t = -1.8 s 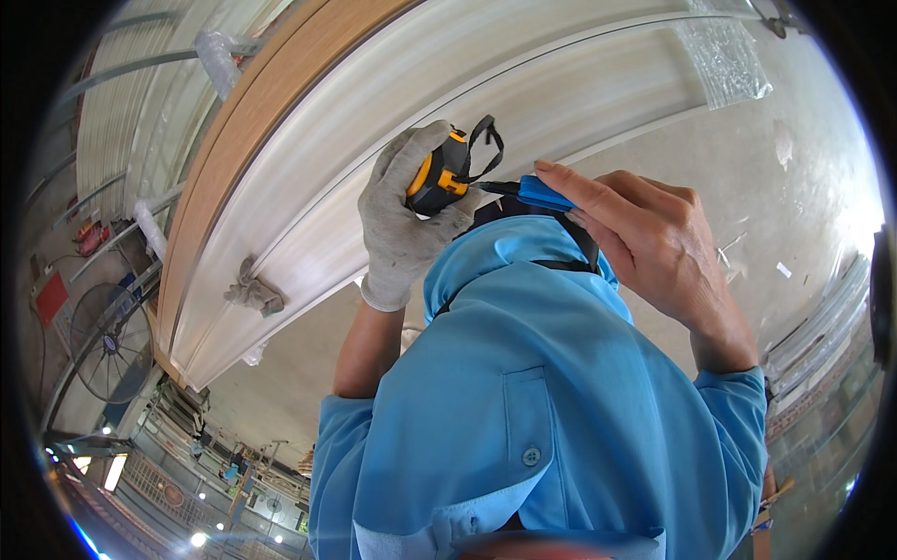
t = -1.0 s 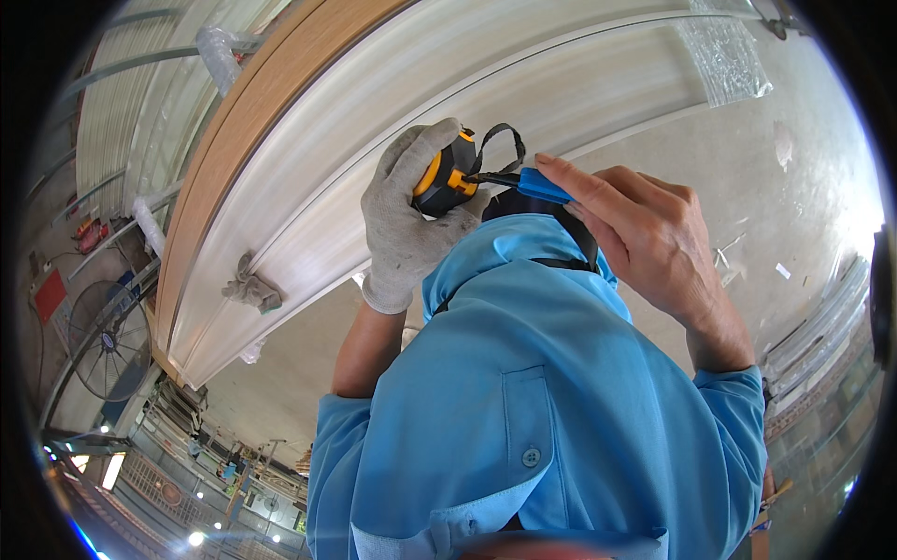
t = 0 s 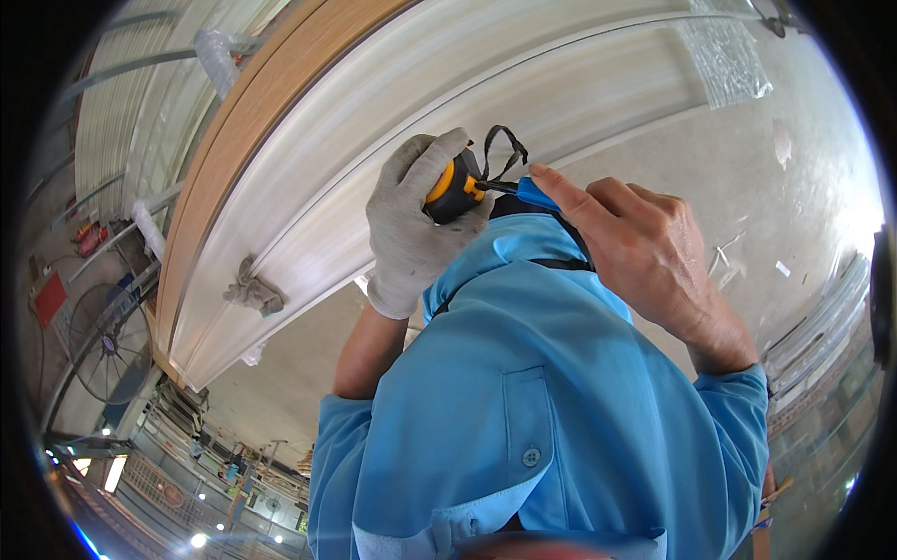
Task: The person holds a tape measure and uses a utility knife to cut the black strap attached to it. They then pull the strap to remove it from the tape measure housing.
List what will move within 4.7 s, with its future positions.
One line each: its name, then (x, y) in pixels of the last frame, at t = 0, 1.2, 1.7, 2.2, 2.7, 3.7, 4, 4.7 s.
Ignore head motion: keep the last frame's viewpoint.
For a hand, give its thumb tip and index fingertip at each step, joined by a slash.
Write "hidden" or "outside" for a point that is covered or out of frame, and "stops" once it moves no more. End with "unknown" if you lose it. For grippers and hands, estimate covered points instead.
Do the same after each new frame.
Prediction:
black and yellow tape measure with strap: (454, 188) (308, 213) (319, 226) (313, 193) (295, 183) (319, 172) (321, 164) (326, 163)
blue and black utility knife: (545, 197) (446, 168) (418, 171) (414, 132) (427, 97) (426, 110) (432, 92) (439, 98)
left hand: (480, 201)/(459, 135) (366, 217)/(276, 178) (372, 222)/(287, 187) (365, 192)/(280, 147) (346, 178)/(264, 136) (378, 174)/(300, 119) (379, 172)/(298, 121) (383, 170)/(304, 113)
right hand: (574, 215)/(542, 175) (495, 175)/(434, 140) (464, 160)/(392, 148) (482, 112)/(390, 106) (508, 94)/(399, 59) (483, 96)/(402, 84) (501, 85)/(410, 65) (476, 95)/(417, 77)

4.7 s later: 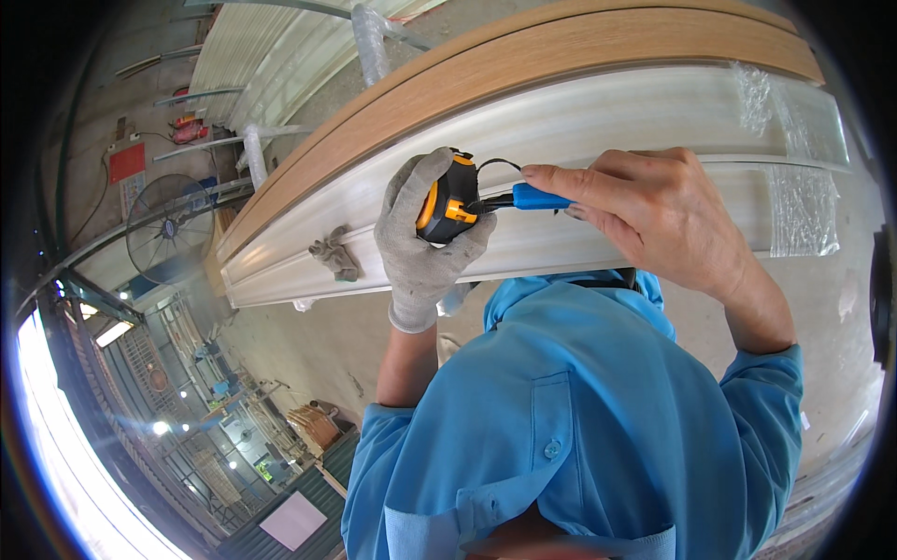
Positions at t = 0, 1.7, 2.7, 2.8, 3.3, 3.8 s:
blue and black utility knife: (547, 197) (548, 196) (546, 204) (541, 196) (561, 185) (549, 203)
left hand: (488, 221)/(445, 155) (491, 220)/(448, 158) (491, 225)/(467, 160) (490, 218)/(458, 154) (487, 220)/(437, 150) (489, 227)/(447, 156)
right hand: (573, 203)/(537, 176) (577, 206)/(542, 175) (567, 213)/(531, 186) (570, 207)/(534, 176) (609, 201)/(555, 158) (595, 213)/(542, 179)

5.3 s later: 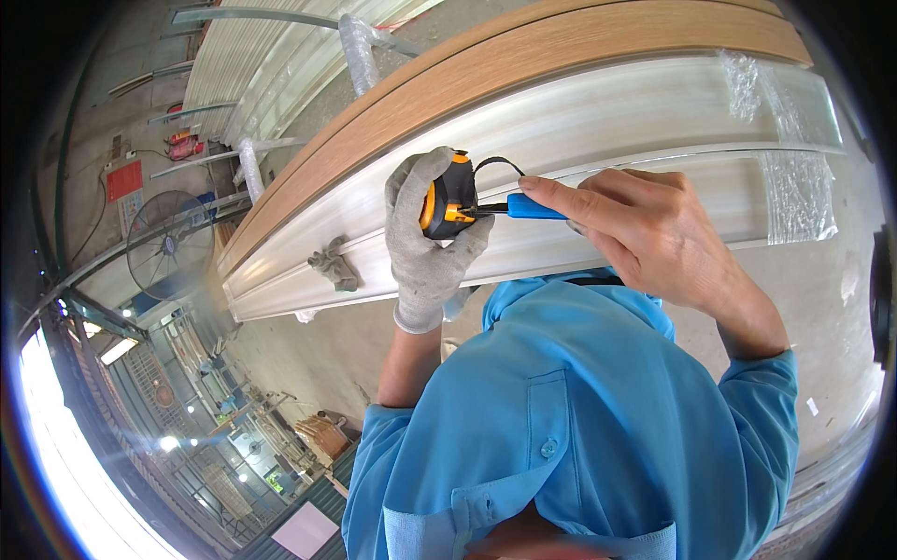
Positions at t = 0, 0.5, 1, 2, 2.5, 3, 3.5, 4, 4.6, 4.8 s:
black and yellow tape measure with strap: (448, 197) (451, 200) (459, 199) (450, 193) (467, 207) (445, 194) (452, 199) (456, 197) stops
left hand: (487, 225)/(445, 158) (481, 220)/(448, 156) (490, 224)/(462, 156) (488, 223)/(444, 152) (496, 231)/(472, 163) (487, 226)/(436, 152) (492, 230)/(446, 158) (491, 223)/(452, 154) (491, 214)/(448, 146) (496, 217)/(453, 147)
right hand: (590, 216)/(533, 180) (595, 224)/(531, 185) (586, 209)/(528, 178) (601, 219)/(541, 178) (604, 223)/(536, 187) (612, 220)/(543, 172) (601, 225)/(542, 183) (591, 236)/(526, 189) (604, 218)/(556, 179) (600, 217)/(554, 180)

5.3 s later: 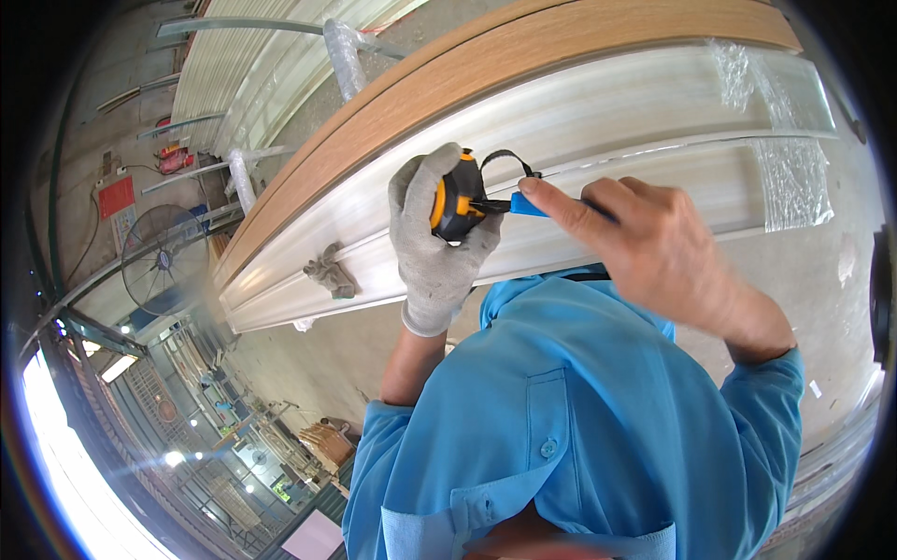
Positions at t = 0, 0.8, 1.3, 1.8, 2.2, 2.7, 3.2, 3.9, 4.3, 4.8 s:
black and yellow tape measure with strap: (458, 199) (451, 199) (453, 202) (449, 200) (450, 199) (451, 198) (447, 194) (439, 194) (441, 195) (431, 193)
blue and black utility knife: (537, 207) (545, 204) (542, 208) (552, 208) (552, 202) (548, 211) (544, 211) (577, 180) (563, 202) (573, 244)
left hand: (493, 221)/(454, 153) (488, 221)/(443, 153) (487, 226)/(449, 159) (488, 231)/(444, 160) (486, 223)/(441, 156) (491, 223)/(441, 153) (484, 216)/(431, 149) (481, 226)/(431, 154) (488, 232)/(430, 155) (479, 223)/(412, 155)
right hand: (601, 229)/(531, 184) (599, 221)/(543, 178) (604, 214)/(543, 180) (601, 224)/(546, 180) (608, 218)/(551, 179) (603, 233)/(546, 185) (592, 233)/(526, 189) (621, 216)/(569, 150) (607, 252)/(575, 179) (602, 268)/(574, 221)

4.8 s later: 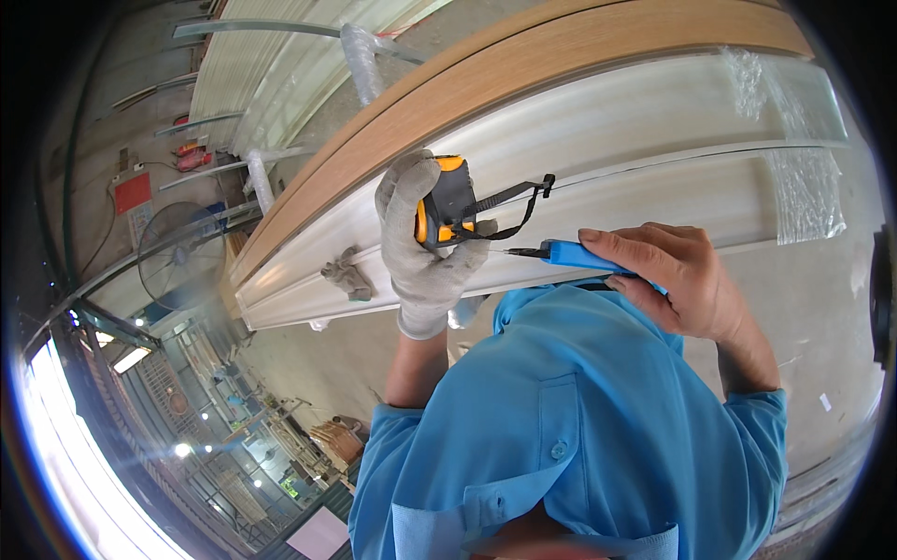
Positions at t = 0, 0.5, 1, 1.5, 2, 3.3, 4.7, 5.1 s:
black and yellow tape measure with strap: (446, 203) (458, 199) (475, 205) (477, 205) (488, 204) (493, 214) (519, 237) (503, 239)
blue and black utility knife: (584, 256) (562, 240) (569, 233) (579, 233) (576, 225) (597, 189) (635, 205) (635, 205)
left hand: (493, 233)/(428, 165) (489, 228)/(446, 164) (501, 237)/(479, 169) (513, 242)/(476, 165) (509, 232)/(482, 159) (526, 239)/(491, 178) (547, 251)/(514, 202) (531, 249)/(492, 198)
right hand: (613, 280)/(585, 234) (607, 256)/(570, 220) (593, 247)/(567, 210) (600, 246)/(576, 209) (599, 244)/(571, 202) (617, 195)/(610, 174) (546, 243)/(541, 235) (531, 245)/(522, 231)

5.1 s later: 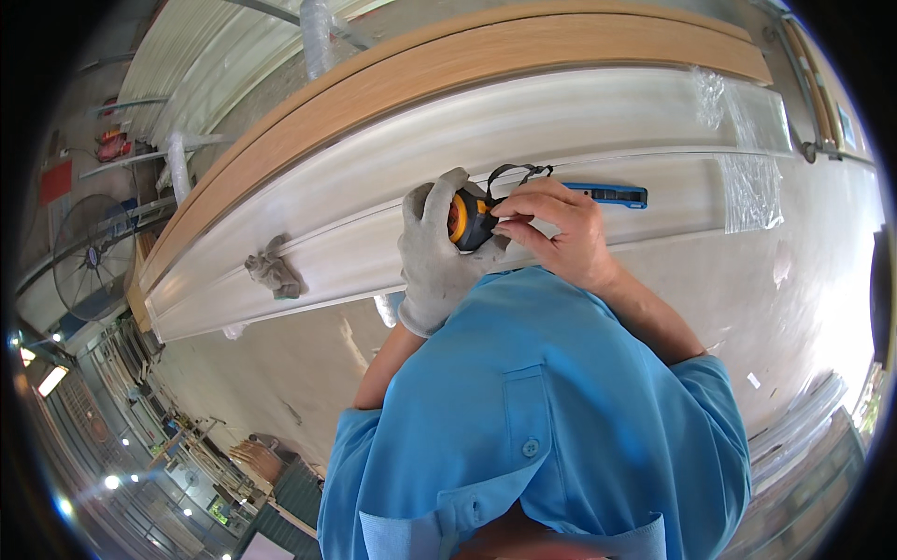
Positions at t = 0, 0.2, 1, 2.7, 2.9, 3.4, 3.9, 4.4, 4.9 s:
black and yellow tape measure with strap: (471, 220) (475, 219) (446, 207) (455, 215) (451, 212) (453, 224) (473, 226) (479, 226) (482, 231)
blue and black utility knife: (597, 195) (597, 195) (597, 195) (578, 195) (576, 187) (632, 174) (585, 232) (612, 234) (583, 224)
left hand: (497, 233)/(465, 175) (494, 233)/(466, 173) (476, 219)/(444, 159) (492, 250)/(456, 174) (489, 251)/(452, 171) (487, 263)/(461, 180) (496, 259)/(489, 175) (494, 244)/(491, 168) (503, 264)/(499, 182)
right hand: (503, 226)/(500, 209) (501, 225)/(504, 211) (517, 225)/(522, 211) (556, 194)/(559, 159) (558, 194)/(556, 164) (601, 167)/(593, 149) (529, 235)/(542, 226) (533, 226)/(552, 221) (532, 233)/(540, 226)

